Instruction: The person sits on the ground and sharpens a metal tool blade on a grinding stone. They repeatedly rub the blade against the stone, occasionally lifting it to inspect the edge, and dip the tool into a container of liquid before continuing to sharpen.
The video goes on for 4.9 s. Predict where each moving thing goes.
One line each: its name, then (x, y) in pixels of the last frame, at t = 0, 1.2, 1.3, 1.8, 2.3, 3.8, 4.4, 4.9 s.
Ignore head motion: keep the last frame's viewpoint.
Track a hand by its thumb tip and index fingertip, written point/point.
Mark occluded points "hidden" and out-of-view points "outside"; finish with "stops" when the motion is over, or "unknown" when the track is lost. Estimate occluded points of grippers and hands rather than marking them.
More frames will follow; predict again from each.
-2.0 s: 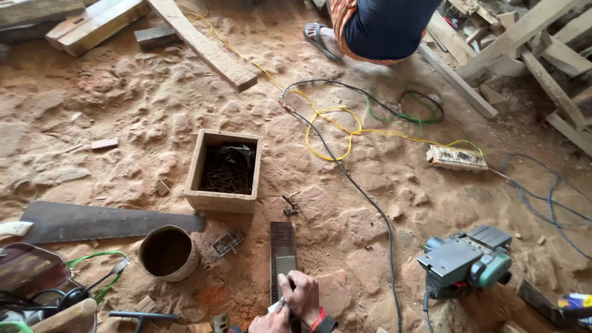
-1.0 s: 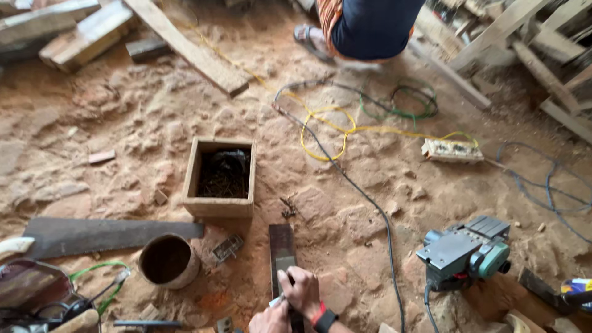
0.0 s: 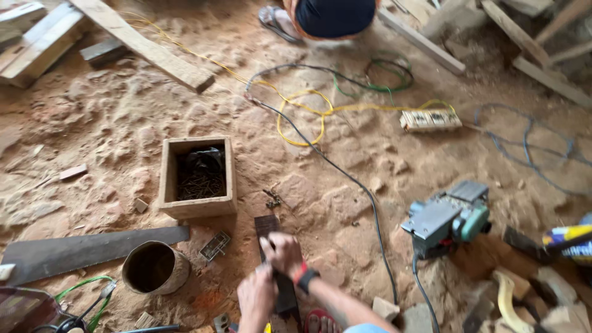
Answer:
flat metal tool blade: (265, 267) (270, 274) (275, 290) (271, 284) (268, 272) (264, 262) (265, 262) (265, 272)
left hand: (274, 276)/(272, 269) (283, 279)/(281, 268) (290, 297)/(290, 279) (283, 291)/(282, 278) (280, 280)/(281, 272) (273, 270)/(274, 265) (273, 270)/(273, 269) (272, 284)/(274, 278)
right hand: (261, 238)/(273, 246) (268, 247)/(281, 256) (272, 261)/(283, 269) (268, 256)/(283, 265) (267, 243)/(278, 253) (263, 235)/(275, 244) (262, 234)/(273, 242) (263, 244)/(275, 253)

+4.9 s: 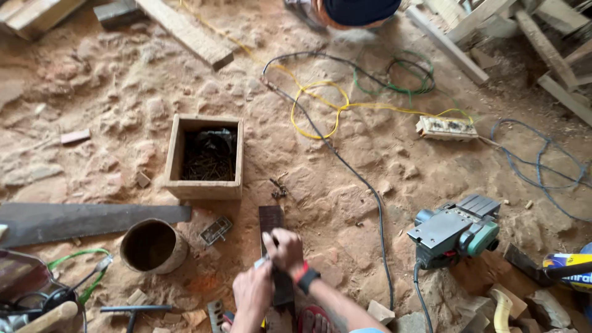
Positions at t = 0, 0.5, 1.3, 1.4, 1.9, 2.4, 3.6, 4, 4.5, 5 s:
flat metal tool blade: (263, 262) (265, 281) (264, 258) (264, 275) (262, 262) (262, 250) (264, 256) (265, 255) (272, 280) (268, 282)
left hand: (268, 274)/(271, 268) (272, 294)/(274, 281) (268, 274)/(270, 268) (270, 291)/(272, 280) (268, 277)/(270, 261) (268, 261)/(270, 253) (273, 269)/(275, 256) (271, 269)/(273, 262) (283, 298)/(281, 286) (276, 294)/(276, 276)
right hand: (264, 233)/(275, 243) (268, 253)/(278, 263) (267, 231)/(277, 241) (268, 246)/(279, 257) (265, 234)/(276, 244) (266, 221)/(274, 230) (266, 228)/(278, 237) (268, 229)/(279, 239) (276, 252)/(285, 264) (271, 250)/(278, 259)

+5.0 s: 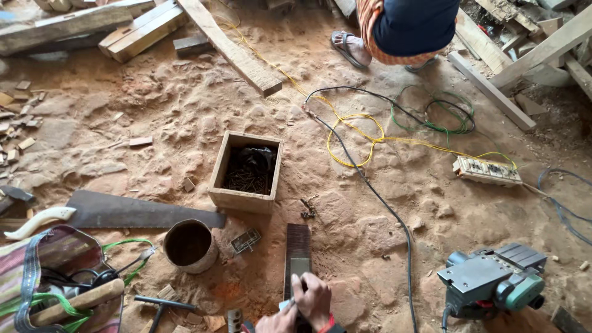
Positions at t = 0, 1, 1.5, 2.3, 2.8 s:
flat metal tool blade: (288, 303) (285, 303) (283, 289) (285, 297) (287, 314)
left hand: (294, 318)/(296, 299) (293, 320)/(295, 305) (290, 302)/(291, 301) (289, 309)/(291, 311) (292, 327)/(295, 316)
right hand: (295, 271)/(300, 281) (291, 271)/(299, 282) (290, 260)/(298, 272) (293, 266)/(299, 281) (294, 278)/(301, 292)

